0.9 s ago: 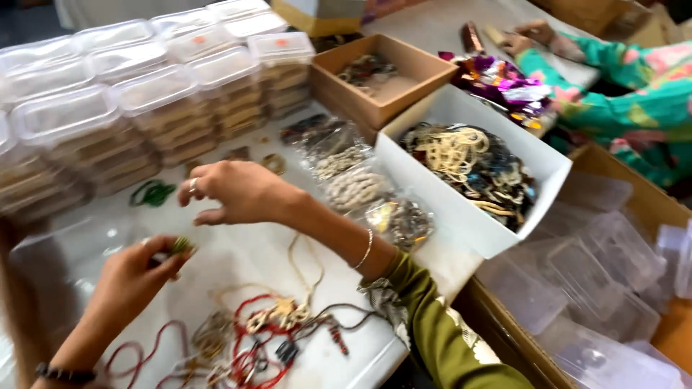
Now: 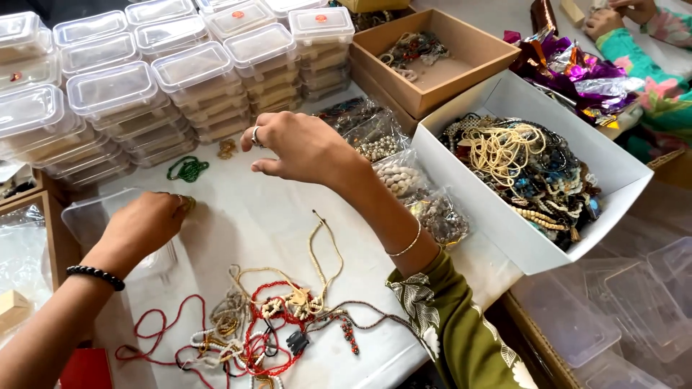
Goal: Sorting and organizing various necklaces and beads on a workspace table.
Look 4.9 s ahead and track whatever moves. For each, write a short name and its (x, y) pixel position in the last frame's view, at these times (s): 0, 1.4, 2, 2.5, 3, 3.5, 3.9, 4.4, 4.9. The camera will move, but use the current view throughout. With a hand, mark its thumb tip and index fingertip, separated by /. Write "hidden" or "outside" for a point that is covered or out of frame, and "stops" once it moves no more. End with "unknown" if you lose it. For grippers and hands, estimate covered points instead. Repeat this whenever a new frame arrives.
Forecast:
olive green coiled necklace: (187, 203) (163, 217) (163, 217) (163, 217) (163, 217) (163, 217) hidden hidden hidden
beige beaded necklace: (229, 310) (218, 212) (187, 210) (208, 205) (212, 221) (229, 219) (187, 191) (193, 215) (180, 186)
left hand: (184, 209)/(181, 212) (206, 217)/(237, 217) (155, 207)/(182, 185) (152, 204)/(198, 179) (173, 221)/(214, 216) (192, 230)/(236, 213) (175, 213)/(192, 181) (216, 223)/(211, 211) (196, 199)/(190, 188)
right hand: (254, 170)/(248, 148) (231, 203)/(223, 189) (224, 196)/(220, 186) (237, 199)/(206, 178) (231, 182)/(205, 170) (221, 188)/(216, 179) (212, 203)/(222, 191) (208, 216)/(199, 201) (191, 190)/(182, 168)

